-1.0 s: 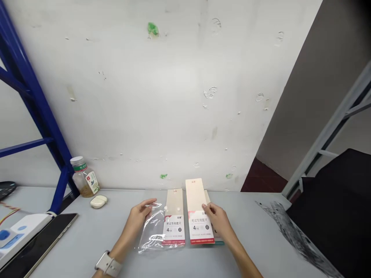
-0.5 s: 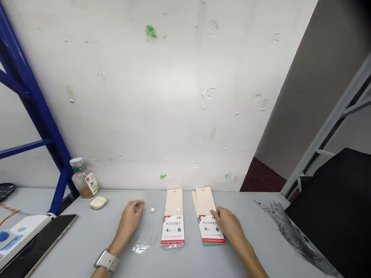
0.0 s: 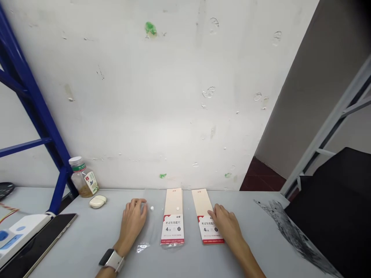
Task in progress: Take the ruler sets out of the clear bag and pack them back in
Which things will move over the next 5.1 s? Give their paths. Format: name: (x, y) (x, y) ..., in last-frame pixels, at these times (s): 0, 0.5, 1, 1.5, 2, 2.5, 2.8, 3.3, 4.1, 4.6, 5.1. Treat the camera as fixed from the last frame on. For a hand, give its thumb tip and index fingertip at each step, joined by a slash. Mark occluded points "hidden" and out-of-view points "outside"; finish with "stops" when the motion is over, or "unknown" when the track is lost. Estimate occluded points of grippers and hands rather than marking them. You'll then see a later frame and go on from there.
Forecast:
red and cream ruler set: (173, 215) (173, 215) (173, 214) (173, 214) (174, 216) (179, 217) (198, 209) (208, 215) (202, 209) stops
clear plastic snap bag: (173, 218) (173, 218) (174, 217) (173, 217) (174, 218) (176, 219) (156, 218) (148, 220) (146, 213) stops
left hand: (143, 206)/(146, 204) (168, 225)/(172, 217) (168, 226)/(171, 214) (168, 213)/(166, 210) (168, 215)/(166, 210) (170, 216)/(169, 211) (153, 206)/(157, 200) (142, 209)/(143, 206) (156, 211)/(159, 204) (176, 247)/(178, 228) (179, 252)/(176, 219)
right hand: (213, 211)/(215, 219) (191, 218)/(188, 221) (186, 227)/(182, 222) (186, 219)/(184, 220) (189, 214)/(187, 214) (187, 215)/(190, 223) (204, 203)/(208, 212) (214, 212)/(216, 214) (210, 209)/(210, 207) (188, 220)/(187, 217) (187, 221)/(184, 222)

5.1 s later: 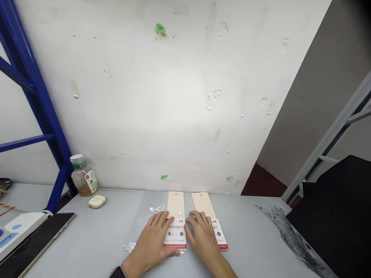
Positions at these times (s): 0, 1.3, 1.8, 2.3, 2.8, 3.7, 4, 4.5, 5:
red and cream ruler set: (176, 219) (177, 223) (187, 217) (208, 220) (206, 220) (195, 220) stops
clear plastic snap bag: (176, 221) (177, 226) (173, 221) (147, 224) (150, 225) (168, 225) stops
left hand: (179, 257)/(177, 222) (170, 219)/(168, 214) (165, 214)/(162, 214) (139, 208)/(140, 207) (145, 207)/(145, 206) (162, 216)/(161, 210) (159, 216)/(160, 205) unknown
right hand: (188, 225)/(185, 225) (188, 221)/(186, 216) (196, 213)/(198, 221) (217, 215)/(217, 213) (214, 212)/(213, 211) (205, 212)/(203, 210) (203, 214)/(202, 205) (195, 226)/(196, 207) (195, 227)/(196, 207)

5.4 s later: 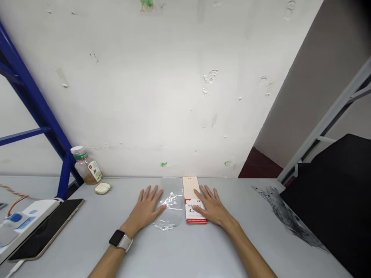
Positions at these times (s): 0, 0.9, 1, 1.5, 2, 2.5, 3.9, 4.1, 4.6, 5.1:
red and cream ruler set: (194, 200) (194, 200) (194, 200) (194, 200) (194, 200) (194, 200) (191, 211) (186, 212) (181, 215) (182, 208)
clear plastic snap bag: (170, 204) (170, 204) (170, 204) (170, 204) (170, 204) (170, 204) (169, 215) (170, 216) (172, 216) (170, 212)

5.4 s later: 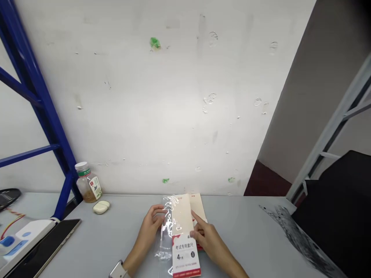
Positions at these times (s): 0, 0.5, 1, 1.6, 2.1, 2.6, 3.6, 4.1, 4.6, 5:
red and cream ruler set: (198, 209) (198, 209) (198, 209) (198, 209) (198, 209) (197, 219) (179, 239) (174, 239) (156, 223) (143, 217)
red and cream ruler set: (184, 234) (181, 233) (177, 229) (162, 225) (138, 221) (138, 221) (138, 221) (138, 221) (138, 221) hidden
clear plastic snap bag: hidden hidden hidden hidden (172, 228) (170, 236) (175, 242) (174, 240) (157, 225) (144, 219)
clear plastic snap bag: (173, 235) (175, 235) (175, 233) (161, 228) (138, 223) (138, 223) (138, 223) (138, 223) (138, 223) hidden
left hand: (165, 214)/(162, 209) (174, 221)/(174, 211) (175, 222)/(174, 213) (163, 214)/(161, 204) (168, 226)/(171, 214) (169, 223)/(171, 227) (174, 228)/(178, 230) (177, 228)/(182, 230) (155, 216)/(165, 209) (150, 218)/(154, 209)
right hand: (191, 233)/(189, 212) (189, 226)/(192, 232) (188, 227)/(192, 219) (191, 226)/(191, 223) (202, 240)/(201, 223) (203, 221)/(202, 217) (187, 235)/(189, 220) (178, 238)/(184, 226) (189, 226)/(187, 229) (204, 223)/(203, 218)

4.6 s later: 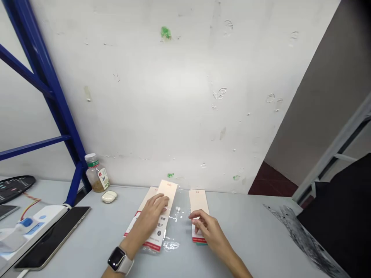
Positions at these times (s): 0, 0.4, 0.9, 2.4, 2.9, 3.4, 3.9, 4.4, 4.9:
red and cream ruler set: (200, 211) (200, 211) (204, 217) (194, 228) (192, 227) (184, 230) (182, 233) (181, 232) (185, 220)
red and cream ruler set: (162, 214) (149, 208) (150, 206) (145, 214) stops
clear plastic snap bag: (176, 219) (176, 219) (176, 219) (176, 234) (178, 234) (178, 234) (178, 236) (178, 236) (183, 222)
clear plastic snap bag: (162, 216) (149, 210) (150, 207) (145, 216) stops
left hand: (160, 208)/(169, 202) (155, 210)/(158, 201) (157, 210)/(160, 204) (180, 219)/(181, 224) (180, 220)/(182, 223) (179, 220)/(183, 220) (181, 223)/(186, 221) (182, 221)/(186, 223) (177, 212)/(173, 208)
right hand: (193, 220)/(191, 222) (207, 218)/(207, 213) (211, 229)/(211, 222) (200, 222)/(200, 213) (195, 222)/(197, 213) (188, 224)/(189, 215) (186, 228)/(187, 213) (185, 227)/(187, 211) (192, 218)/(194, 204)

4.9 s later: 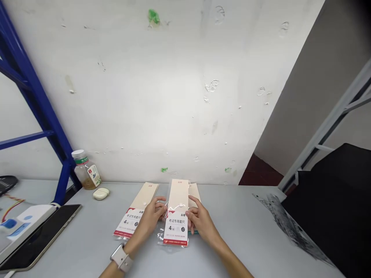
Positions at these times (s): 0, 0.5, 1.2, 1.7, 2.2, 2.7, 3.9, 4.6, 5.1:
red and cream ruler set: (178, 212) (170, 206) (142, 205) (145, 199) (139, 207) (139, 207) (139, 207) (139, 207) hidden
teal and cream ruler set: (195, 196) (195, 196) (195, 210) (195, 208) (190, 214) (187, 218) (174, 223) (164, 208) (142, 208)
clear plastic snap bag: (176, 215) (170, 209) (142, 207) (145, 201) (139, 209) (139, 209) (139, 209) (139, 209) hidden
clear plastic snap bag: hidden hidden (164, 213) (164, 213) (167, 220) (167, 226) (172, 224) (163, 208) (142, 208)
left hand: (170, 205)/(166, 202) (165, 201)/(165, 197) (149, 203)/(142, 195) (151, 202)/(150, 197) (168, 210)/(172, 207) (169, 211)/(173, 216) (174, 211)/(177, 214) (159, 196)/(158, 188) (138, 194)/(135, 192)
right hand: (185, 210)/(187, 197) (185, 212)/(184, 199) (202, 228)/(201, 214) (200, 211)/(200, 197) (194, 214)/(193, 205) (190, 217)/(188, 208) (177, 223)/(180, 213) (181, 215)/(179, 211) (185, 214)/(185, 203)

